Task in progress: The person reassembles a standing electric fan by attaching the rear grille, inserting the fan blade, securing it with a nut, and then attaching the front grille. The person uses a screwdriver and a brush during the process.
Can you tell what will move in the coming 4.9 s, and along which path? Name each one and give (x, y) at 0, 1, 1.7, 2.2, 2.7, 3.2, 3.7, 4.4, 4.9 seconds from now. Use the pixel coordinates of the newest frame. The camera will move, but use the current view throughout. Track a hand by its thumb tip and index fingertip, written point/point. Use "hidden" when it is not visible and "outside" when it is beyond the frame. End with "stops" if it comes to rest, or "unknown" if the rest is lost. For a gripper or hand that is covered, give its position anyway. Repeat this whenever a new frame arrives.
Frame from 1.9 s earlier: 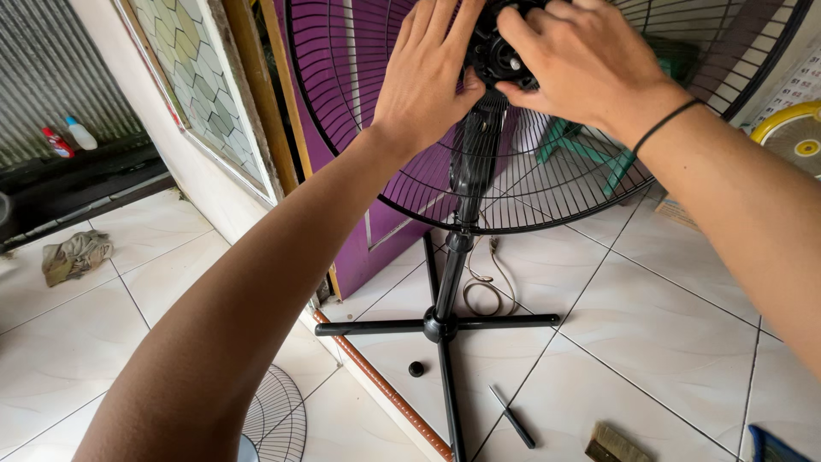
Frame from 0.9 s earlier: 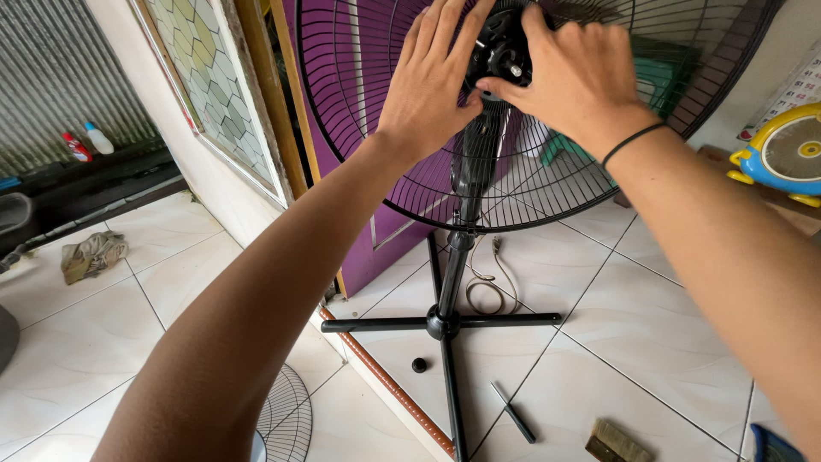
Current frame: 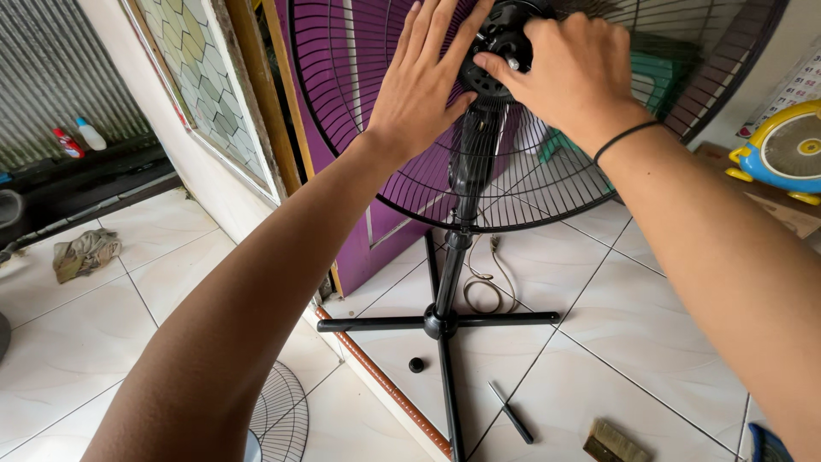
black rear fan grille: (513, 71) (517, 70) (516, 73) (515, 73) (514, 73) (520, 77) (520, 77) (520, 76) (530, 75)
black grille locking ring: (507, 54) (506, 60) (508, 65) (502, 58) (508, 63) (513, 65) (517, 61) (516, 60) (523, 65)
left hand: (472, 91)/outside (471, 102)/outside (468, 103)/(485, 1) (475, 98)/outside (472, 103)/outside (484, 99)/outside (473, 104)/(483, 1) (482, 106)/(488, 0) (479, 112)/outside
right hand: (486, 72)/(536, 41) (489, 90)/(537, 41) (494, 91)/(511, 23) (501, 85)/(517, 27) (503, 91)/(526, 15) (508, 93)/(530, 29) (486, 68)/(546, 24) (502, 82)/(517, 8) (494, 82)/(553, 31)

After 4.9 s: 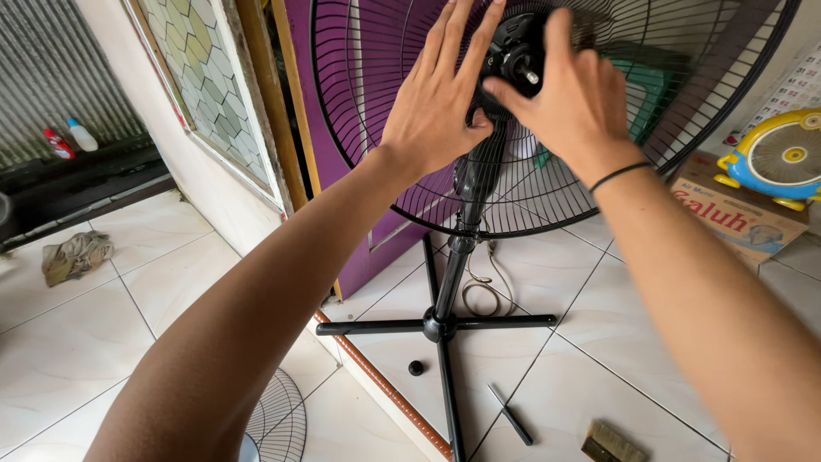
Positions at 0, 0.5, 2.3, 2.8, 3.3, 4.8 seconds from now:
black rear fan grille: (529, 77) (527, 80) (538, 88) (521, 120) (504, 150) (519, 151)
black fan stand with motor and cross base: (460, 244) (460, 244) (460, 244) (460, 244) (460, 244) (473, 226)
left hand: (477, 113)/outside (483, 113)/(499, 1) (407, 22)/(388, 11) unknown
right hand: (492, 84)/(551, 34) (511, 97)/(554, 41) (623, 70)/(650, 19) unknown

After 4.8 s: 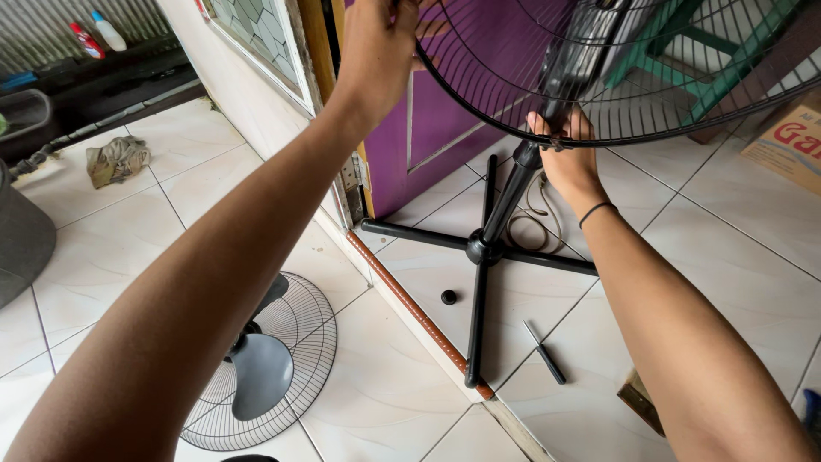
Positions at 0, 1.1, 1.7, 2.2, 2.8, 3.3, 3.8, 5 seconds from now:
black rear fan grille: (616, 45) outside stops
black fan stand with motor and cross base: (527, 157) (546, 178) stops
black three-blade fan propeller: (246, 346) (246, 346) (246, 346) (247, 337) (260, 321) (316, 250) (491, 193) outside
left hand: outside (350, 101)/(319, 52) (244, 293)/(222, 267) (252, 366)/(246, 317) (264, 344)/(261, 300) (324, 275)/(323, 212) (468, 216)/(497, 104) (708, 20)/outside
right hand: (531, 117)/(542, 121) (466, 244)/(473, 207) (325, 308)/(328, 282) (260, 354)/(261, 317) (272, 341)/(267, 300) (342, 273)/(338, 217) (505, 226)/(532, 115) (769, 0)/outside

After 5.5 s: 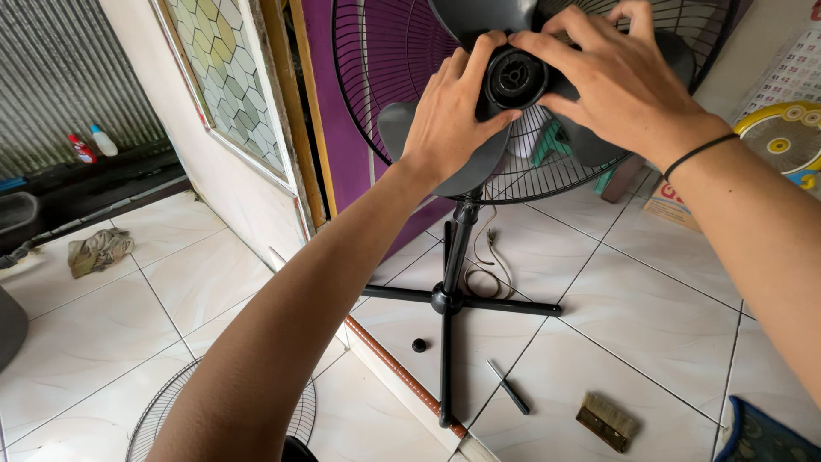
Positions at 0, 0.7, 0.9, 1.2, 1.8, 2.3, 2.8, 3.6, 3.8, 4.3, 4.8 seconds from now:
left hand: (516, 118)/(502, 38) (512, 113)/(492, 24) (508, 111)/(491, 22) (501, 107)/(494, 25) (483, 92)/(479, 16) (453, 122)/(447, 48) (447, 140)/(454, 73) (443, 180)/(436, 116) (428, 226)/(424, 175) (404, 317)/(393, 272) (408, 335)/(400, 292)
right hand: (539, 104)/(518, 45) (531, 96)/(526, 41) (518, 103)/(519, 39) (528, 94)/(518, 35) (526, 114)/(538, 27) (512, 170)/(500, 111) (529, 144)/(525, 93) (504, 200)/(497, 152) (477, 244)/(470, 202) (423, 337)/(424, 324) (428, 368)/(428, 349)

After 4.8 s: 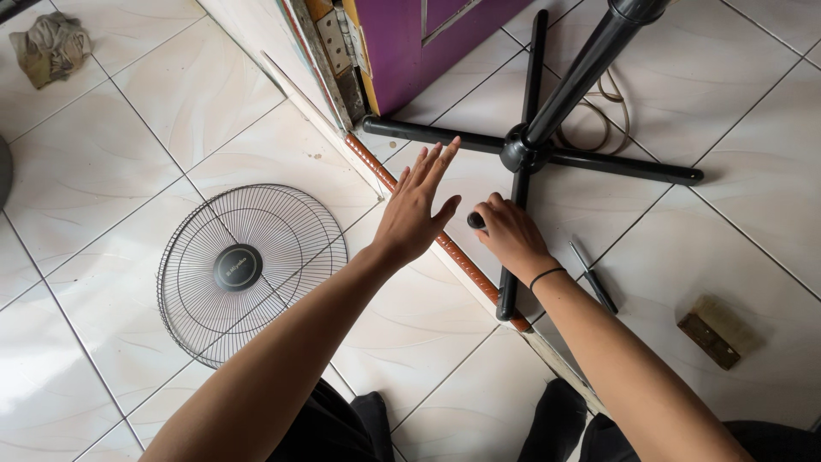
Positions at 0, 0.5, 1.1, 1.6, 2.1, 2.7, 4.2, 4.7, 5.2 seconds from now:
small black blade cap nut: (476, 221) (526, 201) hidden hidden hidden hidden hidden hidden hidden
left hand: (462, 200)/(456, 140) (468, 181)/(463, 123) outside unknown
right hand: (477, 234)/(479, 213) (510, 205)/(521, 183) outside unknown

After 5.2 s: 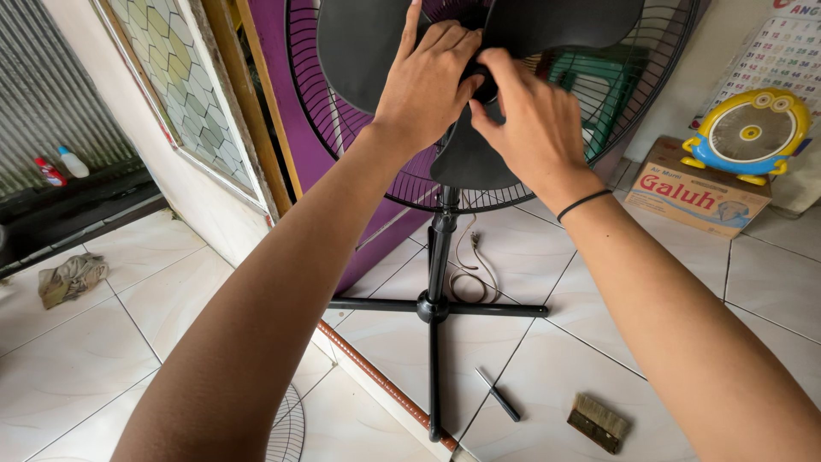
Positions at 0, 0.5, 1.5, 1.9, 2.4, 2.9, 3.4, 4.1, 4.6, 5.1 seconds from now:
small black blade cap nut: (485, 87) (483, 87) (476, 76) (478, 80) (480, 75) (483, 72) (478, 75) (478, 72) (480, 71) (486, 73)
left hand: (475, 78)/(475, 31) (473, 112)/(481, 33) (463, 102)/(469, 28) (464, 106)/(474, 9) (469, 107)/(496, 31) stops
right hand: (475, 107)/(484, 72) (486, 98)/(474, 72) (467, 85)/(482, 68) (471, 94)/(492, 74) (475, 96)/(495, 72) (482, 95)/(498, 66) (478, 97)/(479, 66) (481, 89)/(481, 59) (473, 84)/(492, 58) (470, 83)/(497, 64)

